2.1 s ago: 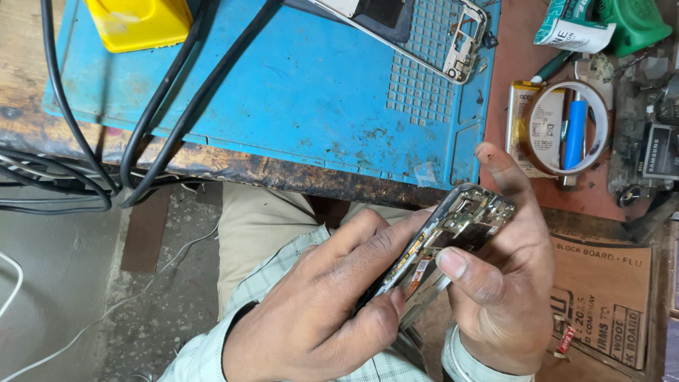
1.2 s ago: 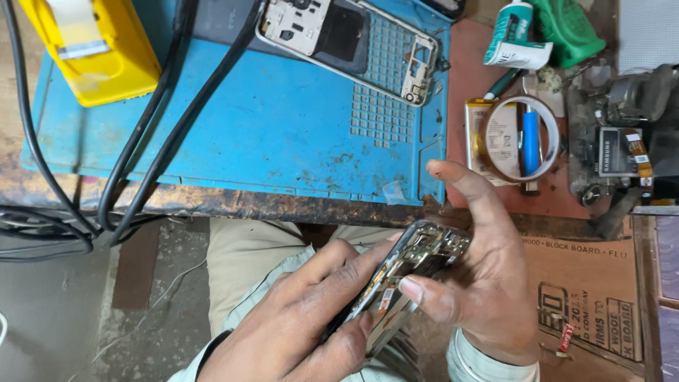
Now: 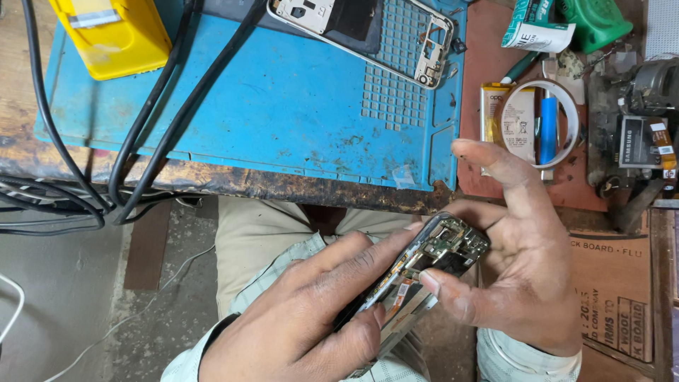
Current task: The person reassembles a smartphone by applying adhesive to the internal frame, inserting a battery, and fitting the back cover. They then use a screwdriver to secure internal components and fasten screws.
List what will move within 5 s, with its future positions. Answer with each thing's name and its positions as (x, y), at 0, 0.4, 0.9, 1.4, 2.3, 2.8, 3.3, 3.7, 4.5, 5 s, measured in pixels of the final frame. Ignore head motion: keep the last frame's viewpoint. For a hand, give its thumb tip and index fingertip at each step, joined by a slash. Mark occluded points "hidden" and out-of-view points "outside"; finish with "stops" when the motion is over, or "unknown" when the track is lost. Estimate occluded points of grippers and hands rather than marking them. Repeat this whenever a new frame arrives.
opened smartphone body with exposed circuit board: (416, 281) (418, 281) (420, 268) (417, 263) (403, 266) (394, 284) (401, 271) (401, 270) (382, 280) (365, 260)
roll of amber tape: (538, 124) (538, 124) (538, 124) (538, 124) (538, 124) (538, 124) (538, 124) (538, 124) (538, 124) (609, 110)
left hand: (371, 327)/(411, 225) (375, 325)/(416, 226) (378, 310)/(388, 255) (386, 295)/(380, 269) (387, 291)/(370, 270) (382, 287)/(372, 274) (385, 303)/(382, 271) (384, 300)/(379, 274) (366, 283)/(346, 269) (343, 252)/(327, 244)
right hand: (426, 280)/(465, 142) (425, 276)/(464, 148) (435, 257)/(487, 144) (423, 266)/(472, 152) (407, 282)/(435, 166) (419, 276)/(444, 162) (407, 288)/(436, 159) (402, 292)/(431, 167) (511, 182)/(594, 111) (554, 159)/(589, 135)

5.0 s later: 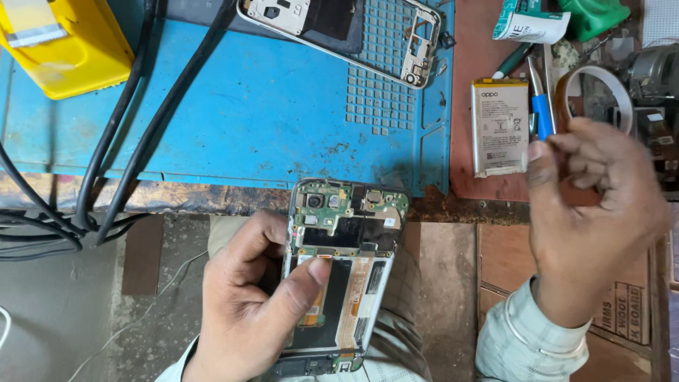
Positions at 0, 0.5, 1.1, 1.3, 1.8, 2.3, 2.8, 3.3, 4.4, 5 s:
opened smartphone body with exposed circuit board: (342, 274) (321, 235) (296, 225) (296, 224) (294, 223) (298, 215) (267, 207) (271, 197) (273, 192) (271, 191)
Oppo battery with green pull tab: (501, 127) (512, 123) (513, 136) (524, 142) (510, 167) (437, 235) (421, 183) stops
roll of amber tape: (594, 104) (569, 112) stops
teal and white glue tube: (527, 19) (527, 19) (527, 19) (527, 19) (527, 19) (527, 19) (527, 19) outside (418, 217) (369, 200)
left hand: (319, 266)/(301, 259) (290, 224)/(277, 223) (263, 213)/(255, 205) (264, 214)/(254, 204) (261, 212)/(254, 204) (268, 213)/(256, 206) (234, 206)/(226, 207) (237, 201)/(231, 203) (258, 216)/(245, 214) (265, 214)/(251, 215)
right hand: (540, 156)/(574, 130) (477, 146)/(576, 95) (511, 140)/(567, 110) (512, 154)/(554, 125) (496, 212)/(518, 207) (487, 231)/(491, 193) (524, 80)/(551, 56) (548, 30)/(568, 23) (440, 205)/(431, 192) (396, 173)/(379, 178)

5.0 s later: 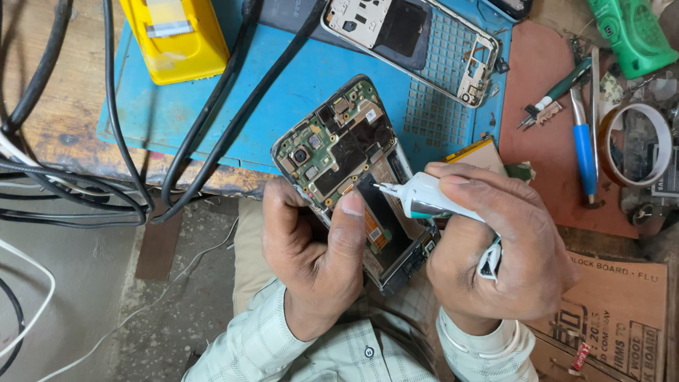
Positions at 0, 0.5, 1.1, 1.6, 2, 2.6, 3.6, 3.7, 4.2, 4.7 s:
opened smartphone body with exposed circuit board: (355, 183) (353, 180) (353, 184) (352, 181) (354, 181) (348, 176) (352, 183) (354, 182) (353, 191) (354, 202)
Oppo battery with green pull tab: (476, 160) (476, 160) (476, 160) (476, 160) (476, 160) (476, 160) (476, 160) (476, 160) (495, 194) (470, 274)
teal and white glue tube: (443, 202) (451, 227) (468, 190) (468, 218) (479, 258) (422, 266) (578, 167) (570, 164) stops
left hand: (348, 201)/(332, 201) (347, 199)/(333, 201) (343, 203)/(328, 207) (343, 201)/(326, 207) (343, 200)/(328, 201) (340, 197)/(327, 190) (335, 194)/(324, 192) (336, 192)/(324, 192) (332, 200)/(323, 196) (343, 213)/(336, 207)
right hand: (478, 180)/(464, 182) (481, 212)/(472, 212) (499, 169)/(484, 171) (498, 201)/(487, 203) (500, 235)/(495, 234) (441, 243)/(439, 250) (610, 177)/(634, 164) (602, 173)/(628, 160) (480, 208)/(537, 171) (470, 267)/(489, 205)

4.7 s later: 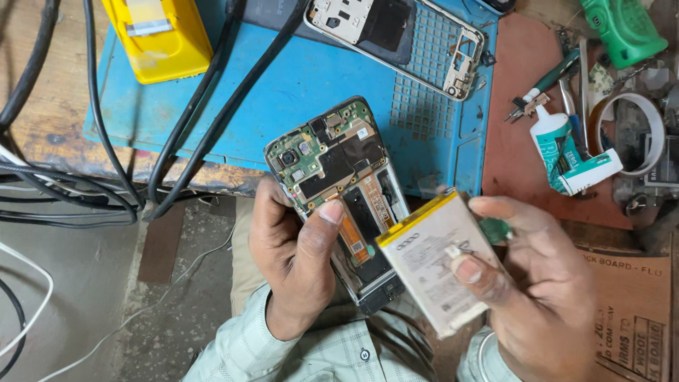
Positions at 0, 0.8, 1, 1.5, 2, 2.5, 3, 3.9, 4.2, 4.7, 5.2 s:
opened smartphone body with exposed circuit board: (339, 196) (347, 193) (347, 195) (360, 215) (361, 224) (370, 233) (387, 238) (389, 244) (375, 243) (363, 239) (358, 236)
Oppo battery with green pull tab: (443, 262) (404, 241) (400, 243) (379, 255) (374, 257) (381, 265) (391, 272) (394, 277) (380, 274) (374, 268) (370, 265)
left hand: (328, 208)/(321, 201) (334, 210)/(330, 204) (334, 212)/(330, 202) (312, 232)/(326, 219) (311, 239)/(319, 222) (359, 250)/(331, 233) (373, 267)/(348, 242) (371, 267)/(349, 241) (353, 249)/(329, 232) (346, 247)/(322, 226) (341, 245)/(315, 227)
right hand: (457, 258)/(476, 196) (437, 237)/(440, 208) (433, 239)/(437, 208) (409, 251)/(420, 217) (409, 252)/(426, 232) (435, 243)/(456, 173) (438, 233)/(434, 184) (440, 235)/(446, 183) (421, 267)/(405, 208) (405, 271)/(405, 219) (379, 299)/(394, 209)

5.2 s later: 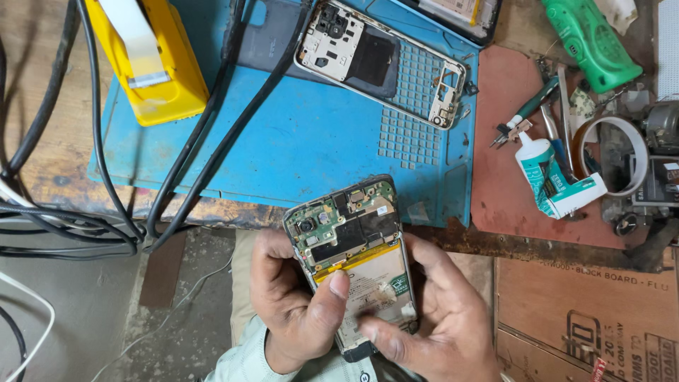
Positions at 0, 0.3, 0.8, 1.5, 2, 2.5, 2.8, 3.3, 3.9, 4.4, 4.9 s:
opened smartphone body with exposed circuit board: (353, 263) (344, 261) (364, 259) (337, 260) (322, 240) (336, 182) (347, 174) (347, 169) stops
Oppo battery with green pull tab: (364, 292) (357, 291) (371, 290) (346, 286) (336, 262) (359, 189) (371, 179) (364, 171) stops
left hand: (336, 274)/(311, 256) (327, 268)/(299, 248) (349, 270)/(327, 242) (341, 271)/(338, 235) (327, 257)/(317, 216) (350, 231)/(343, 198) (344, 236)/(346, 204) (309, 252)/(306, 212) (325, 268)/(321, 224) (335, 271)/(331, 235) (341, 275)/(339, 238)
right hand: (373, 325)/(386, 236) (399, 330)/(390, 246) (396, 314)/(391, 274) (441, 256)/(457, 218) (404, 118)/(417, 82) (382, 259)/(386, 226) (413, 221)/(411, 201) (399, 229)/(396, 196) (428, 127)/(435, 98) (432, 118)/(437, 103) (423, 122)/(428, 109)

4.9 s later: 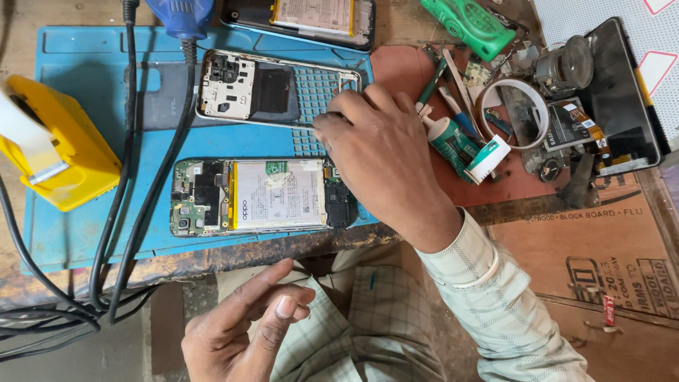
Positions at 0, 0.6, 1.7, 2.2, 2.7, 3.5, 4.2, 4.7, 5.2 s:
silver phone housing frame: (279, 90) (227, 201) (355, 276) (369, 304) (365, 306) (358, 307) (334, 289) stops
blue-handled metal tool: (464, 123) (464, 123) (464, 123) (486, 137) (489, 145) (478, 141) stops
left hand: (289, 298)/(282, 264) (182, 311)/(142, 200) (274, 240)/(354, 191) (294, 273)/(393, 235) (317, 265)/(408, 247) (271, 276)/(350, 214) (206, 280)/(259, 193) (205, 291)/(247, 206) (206, 301)/(246, 214)
right hand: (321, 138)/(321, 125) (327, 247)/(324, 223) (496, 180)/(514, 158) (494, 170)/(518, 165) (497, 177)/(524, 172) (546, 225)/(535, 218) (455, 275)/(394, 320) (452, 270)/(400, 300) (448, 277)/(393, 288)

